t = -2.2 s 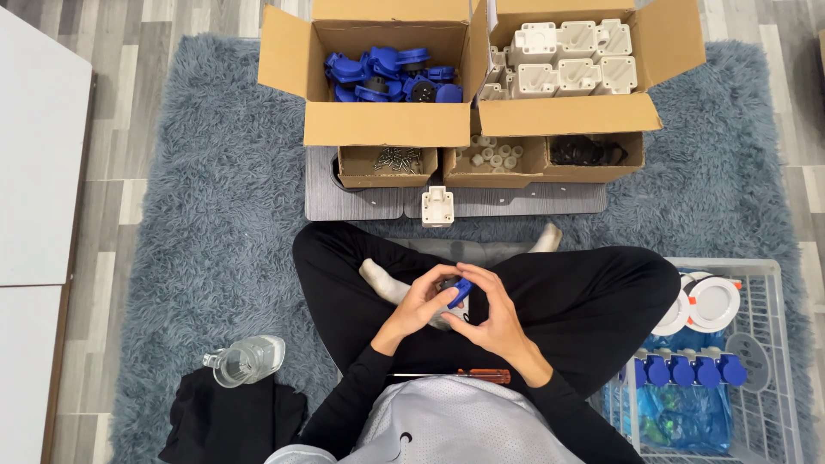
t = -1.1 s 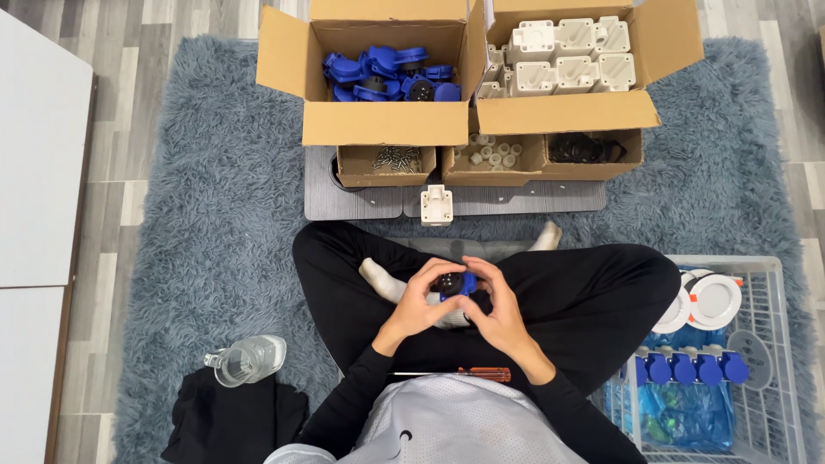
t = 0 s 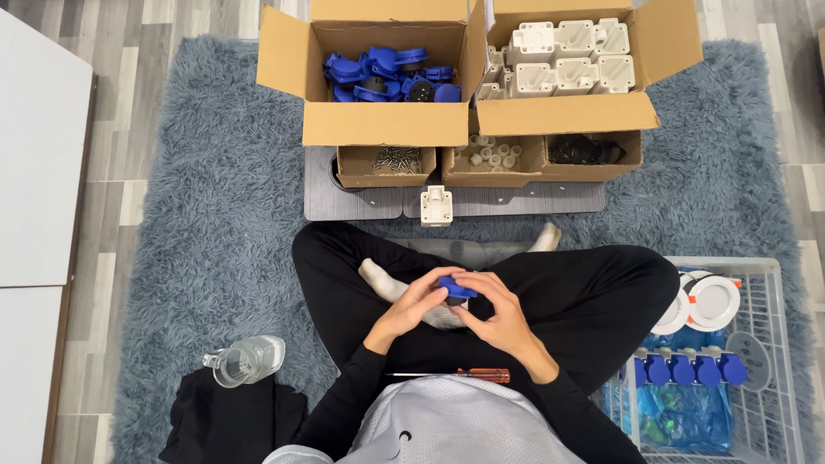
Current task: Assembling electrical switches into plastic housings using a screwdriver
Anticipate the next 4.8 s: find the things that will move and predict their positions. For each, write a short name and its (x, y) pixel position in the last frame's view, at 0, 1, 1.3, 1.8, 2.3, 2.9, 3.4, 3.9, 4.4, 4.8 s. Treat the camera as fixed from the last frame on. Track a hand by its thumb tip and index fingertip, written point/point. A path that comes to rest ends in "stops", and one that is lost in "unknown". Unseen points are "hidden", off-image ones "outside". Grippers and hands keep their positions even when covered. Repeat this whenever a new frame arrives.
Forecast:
left hand: (444, 289)/(461, 271) (461, 313)/(458, 267) (444, 282)/(456, 267) (452, 283)/(466, 272) (448, 281)/(460, 266) (464, 305)/(454, 265) (457, 302)/(452, 275) (457, 304)/(452, 261) (447, 288)/(464, 266) (455, 293)/(465, 266)
right hand: (452, 305)/(454, 280) (454, 302)/(469, 264) (446, 306)/(455, 272) (446, 304)/(457, 268) (444, 304)/(460, 265) (454, 296)/(465, 261) (453, 295)/(463, 262) (452, 298)/(464, 265) (459, 298)/(467, 273) (454, 298)/(462, 277)

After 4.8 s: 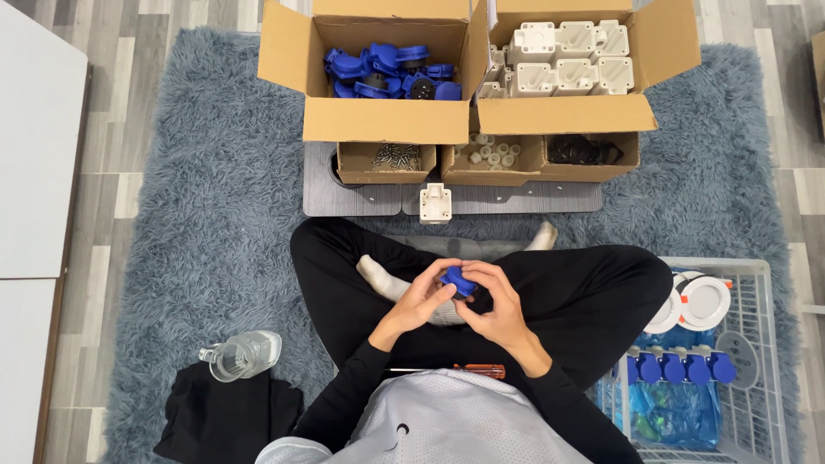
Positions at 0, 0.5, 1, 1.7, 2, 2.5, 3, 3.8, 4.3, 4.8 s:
left hand: (455, 289)/(465, 263) (460, 296)/(456, 255) (467, 307)/(463, 261) (461, 306)/(464, 263) (462, 309)/(464, 262) (450, 277)/(462, 264) (452, 283)/(460, 263) stops

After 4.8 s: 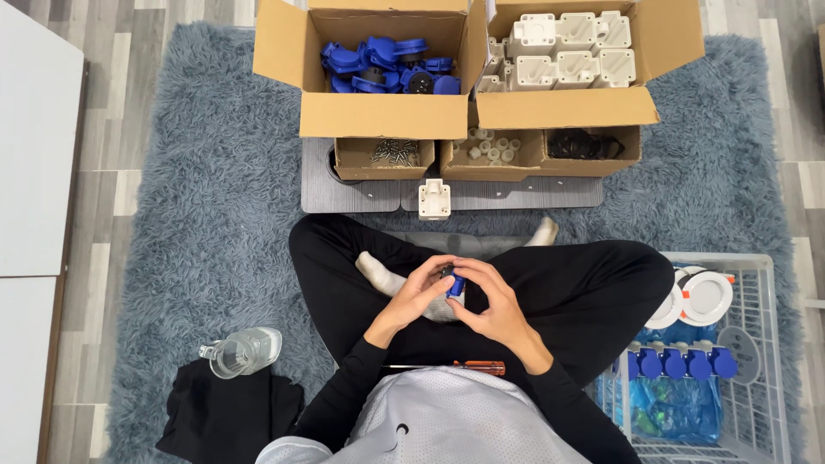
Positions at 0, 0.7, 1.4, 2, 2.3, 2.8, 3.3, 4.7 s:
blue socket with black insert: (454, 284) (439, 261) (406, 60) hidden hidden hidden hidden hidden
small metal screw: (499, 193) (499, 193) (499, 193) (494, 205) (492, 211) (488, 215) (483, 206) hidden
left hand: (455, 279)/(461, 260) (437, 255)/(445, 237) (404, 85)/(388, 51) (411, 204)/(408, 188) (417, 208)/(412, 194) (445, 222)/(425, 187) (452, 223)/(433, 185) (457, 225)/(443, 185)
right hand: (448, 297)/(456, 269) (475, 262)/(486, 239) (490, 240)/(501, 217) (491, 217)/(499, 198) (494, 214)/(494, 213) (490, 220)/(488, 217) (487, 214)/(483, 209) (446, 200)/(441, 198)

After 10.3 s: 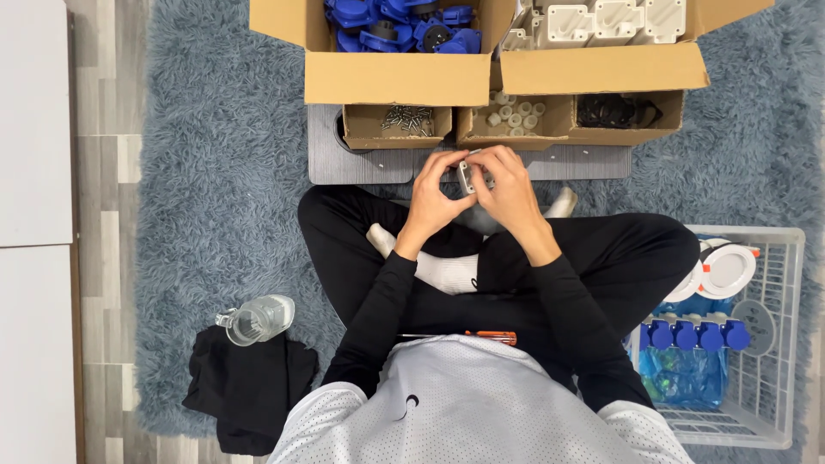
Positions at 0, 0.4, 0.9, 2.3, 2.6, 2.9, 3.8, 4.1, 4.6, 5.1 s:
left hand: (479, 193)/(468, 151) (476, 193)/(467, 151) (476, 192)/(464, 153) (491, 199)/(469, 168) (483, 200)/(466, 171) stops
right hand: (475, 165)/(466, 162) (477, 165)/(470, 160) (476, 167)/(471, 161) (493, 175)/(489, 167) (480, 166)/(475, 160) (479, 168)/(471, 166) (481, 169)/(471, 167) (479, 167)/(471, 169) (482, 167)/(472, 165) (499, 172)/(497, 168)

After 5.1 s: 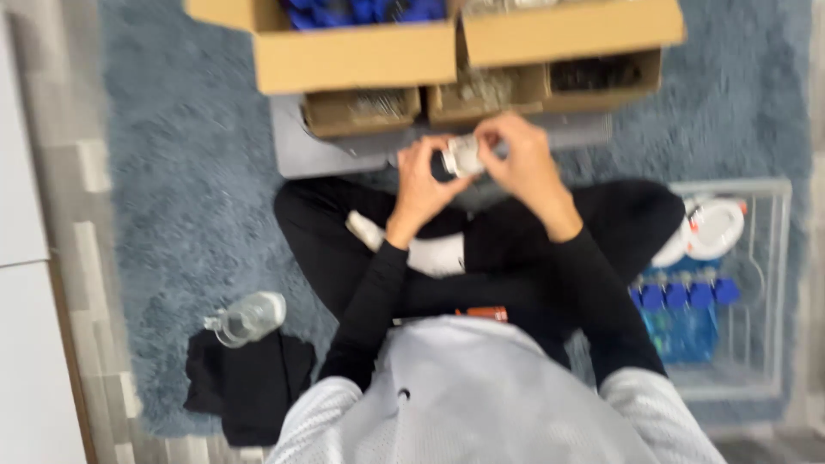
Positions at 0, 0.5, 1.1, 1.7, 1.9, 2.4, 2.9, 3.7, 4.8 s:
small metal screw: hidden (497, 144) hidden hidden hidden (480, 137) (487, 131) (485, 133) hidden
left hand: (472, 175)/(447, 151) (470, 181)/(452, 138) (470, 176)/(460, 131) (467, 169)/(461, 123) (470, 172)/(461, 124) (467, 175)/(456, 116) (469, 172)/(456, 130) (470, 170)/(455, 134) (467, 174)/(450, 129)
right hand: (482, 142)/(478, 137) (503, 152)/(503, 145) (473, 169)/(471, 165) (463, 163)/(462, 160) (467, 164)/(461, 160) (497, 138)/(486, 134) (497, 138)/(491, 129) (494, 136)/(489, 129) (463, 139)/(455, 135)

